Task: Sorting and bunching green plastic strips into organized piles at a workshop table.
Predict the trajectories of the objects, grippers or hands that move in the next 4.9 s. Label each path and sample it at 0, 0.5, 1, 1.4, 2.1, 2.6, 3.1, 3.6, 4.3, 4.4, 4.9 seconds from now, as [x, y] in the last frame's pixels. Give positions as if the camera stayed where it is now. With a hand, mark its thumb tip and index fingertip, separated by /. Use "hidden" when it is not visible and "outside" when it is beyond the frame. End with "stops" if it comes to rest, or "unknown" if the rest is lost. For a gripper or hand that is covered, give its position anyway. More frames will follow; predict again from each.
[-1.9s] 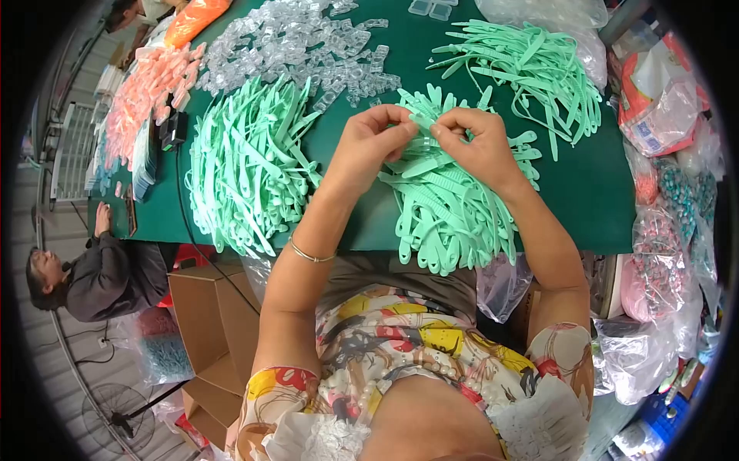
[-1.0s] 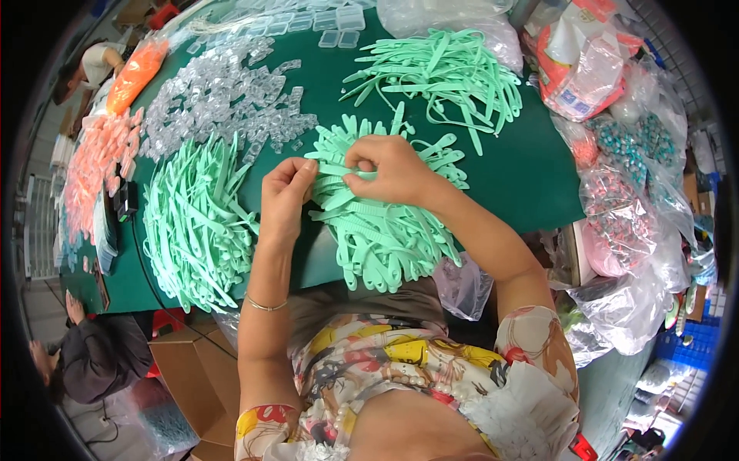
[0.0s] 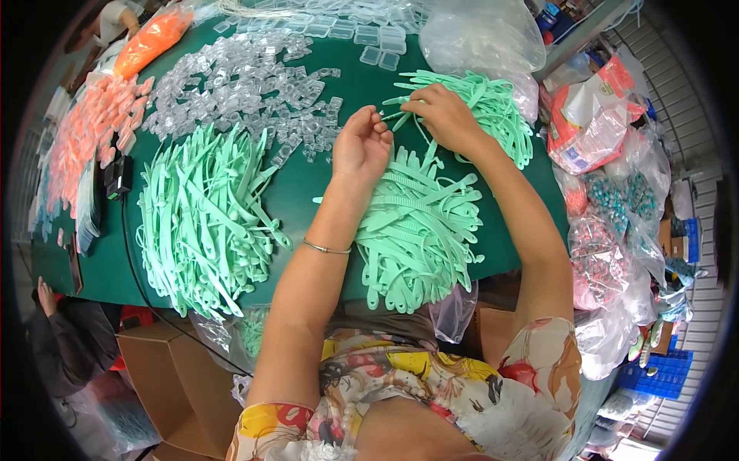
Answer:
bunch of green plastic strips: hidden hidden [407, 110] [406, 114] [411, 114] [424, 128] [415, 133] [407, 136] [406, 136] [406, 137] [426, 137]
left hand: [366, 107]/[371, 108] [387, 109]/[393, 106] [402, 95]/[414, 95] [398, 98]/[406, 98] [405, 99]/[410, 100] [439, 115]/[436, 111] [413, 113]/[422, 120] [400, 113]/[406, 119] [414, 115]/[409, 123] [412, 117]/[407, 124] [444, 134]/[441, 128]
right hand: [425, 117]/[409, 106] [428, 93]/[426, 82] [448, 117]/[448, 110] [445, 142]/[445, 139] [450, 137]/[450, 132] [462, 140]/[463, 134] [453, 119]/[454, 109] [439, 120]/[447, 106] [445, 124]/[446, 111] [448, 116]/[452, 103] [440, 132]/[445, 129]

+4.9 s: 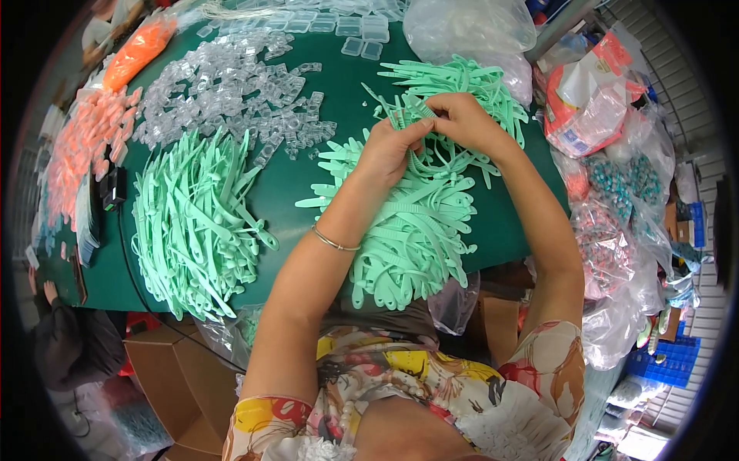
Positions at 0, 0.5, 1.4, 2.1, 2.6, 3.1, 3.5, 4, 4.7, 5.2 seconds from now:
bunch of green plastic strips: [411, 127] [416, 124] [402, 129] [406, 129] [409, 135] [423, 143] [421, 142] [426, 141] [429, 147] [398, 138]
green plastic strip: hidden hidden hidden [461, 92] [454, 119] [456, 183] [468, 216] [468, 216] [468, 216] hidden
left hand: [429, 122]/[426, 117] [426, 121]/[429, 114] [412, 107]/[410, 110] [413, 110]/[410, 115] [426, 120]/[431, 118] [441, 134]/[443, 134] [442, 136]/[442, 135] [446, 130]/[445, 144] [454, 141]/[457, 136] [395, 111]/[399, 103]
right hand: [427, 121]/[432, 117] [441, 115]/[435, 109] [429, 125]/[429, 121] [462, 118]/[470, 115] [469, 152]/[470, 143] [472, 214]/[471, 206] [458, 153]/[463, 156] [516, 165]/[510, 154] [489, 139]/[493, 130] [513, 185]/[515, 180]

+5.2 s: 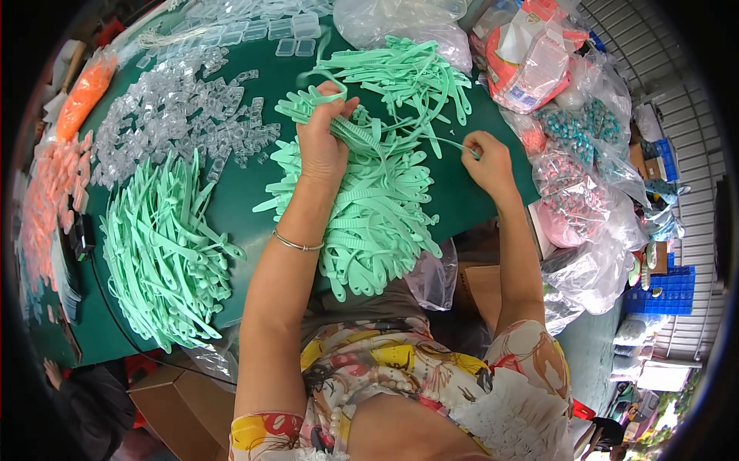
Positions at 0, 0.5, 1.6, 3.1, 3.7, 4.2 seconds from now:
bunch of green plastic strips: [341, 124] [342, 122] [373, 133] [360, 123] [374, 122] [390, 136]
left hand: [333, 98]/[337, 90] [354, 107]/[355, 101] [398, 120]/[395, 122] [380, 102]/[379, 99] [396, 116]/[386, 113] [394, 139]/[397, 121]
right hand: [467, 150]/[469, 145] [448, 151]/[450, 141] [411, 149]/[408, 142] [436, 131]/[441, 126] [433, 132]/[433, 122] [419, 122]/[417, 118]

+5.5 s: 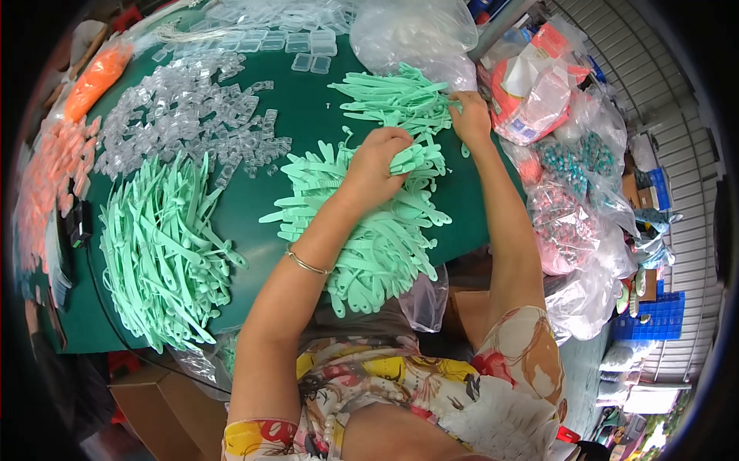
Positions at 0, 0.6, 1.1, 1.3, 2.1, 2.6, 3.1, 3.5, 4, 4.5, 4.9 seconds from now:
bunch of green plastic strips: [408, 161] [406, 164] [411, 166] [399, 145] [379, 144] [385, 149] [379, 144] [392, 154] [371, 143] [377, 146] [383, 147]
left hand: [408, 166]/[413, 146] [404, 169]/[412, 147] [407, 170]/[414, 148] [405, 153]/[403, 140] [397, 140]/[402, 137] [408, 156]/[403, 148] [398, 147]/[399, 140] [409, 160]/[410, 148] [389, 133]/[388, 124] [395, 146]/[396, 132] [402, 149]/[402, 144]
right hand: [452, 104]/[453, 99] [431, 163]/[427, 154] [428, 109]/[421, 99] [448, 103]/[445, 94] [433, 163]/[430, 154] [410, 149]/[412, 134] [406, 155]/[413, 142] [407, 132]/[398, 138] [401, 160]/[396, 162] [399, 138]/[389, 128] [449, 112]/[450, 104]

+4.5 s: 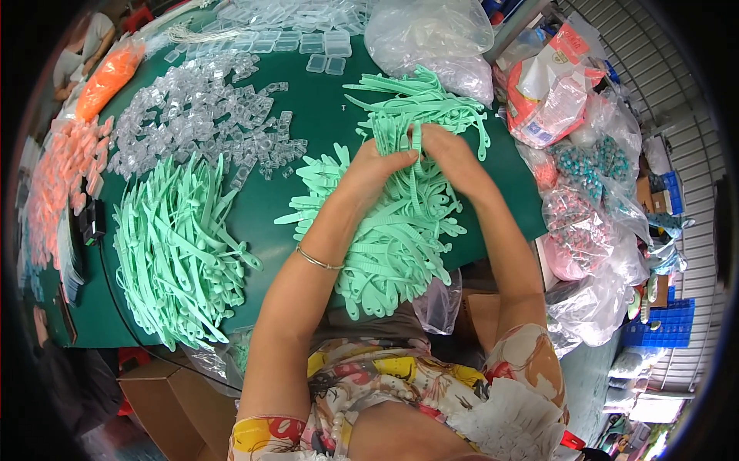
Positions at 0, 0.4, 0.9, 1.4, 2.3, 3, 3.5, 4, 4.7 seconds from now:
bunch of green plastic strips: [396, 150] [403, 151] [416, 156] [443, 191] [440, 195] [452, 207] [438, 186] [444, 185] [443, 180]
bunch of green plastic strips: hidden hidden hidden hidden hidden [407, 95] [407, 95] [408, 92] [421, 82]
left hand: [414, 150]/[416, 136] [421, 153]/[421, 149] [432, 165]/[431, 149] [448, 189]/[446, 169] [437, 202]/[451, 179] [463, 223]/[470, 205] [457, 197]/[457, 182] [463, 195]/[461, 185] [462, 190]/[460, 180]
right hand: [418, 142]/[408, 131] [468, 116]/[469, 108] [438, 137]/[431, 136] [409, 88]/[407, 81] [405, 138]/[386, 110] [409, 113]/[393, 82] [420, 120]/[415, 96] [404, 121]/[396, 105] [418, 84]/[411, 78]

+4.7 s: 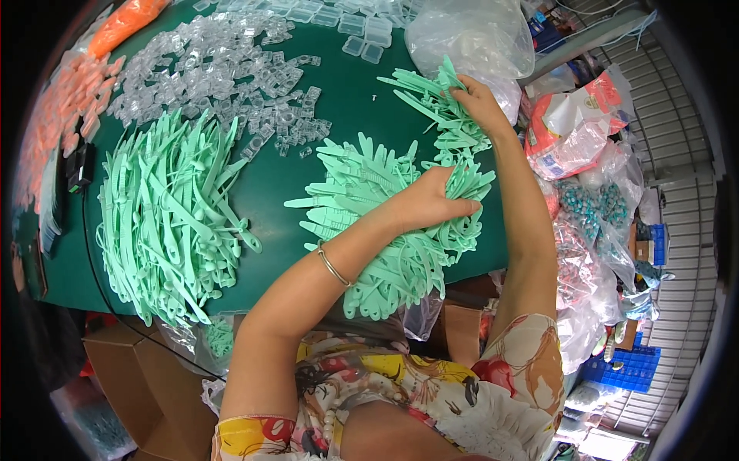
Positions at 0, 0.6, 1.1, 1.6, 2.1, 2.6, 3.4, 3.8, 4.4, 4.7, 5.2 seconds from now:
bunch of green plastic strips: [453, 90] [478, 82] [484, 72] [433, 83] [491, 72] [430, 79] [421, 85] [429, 78] [519, 101] [510, 85] [435, 108]
right hand: [449, 91]/[442, 83] [471, 77]/[462, 74] [467, 78]/[472, 78] [425, 91]/[424, 76] [474, 72]/[473, 74] [421, 91]/[421, 78] [421, 94]/[416, 77] [428, 92]/[426, 78] [523, 86]/[520, 81] [495, 91]/[498, 90] [436, 127]/[434, 108]

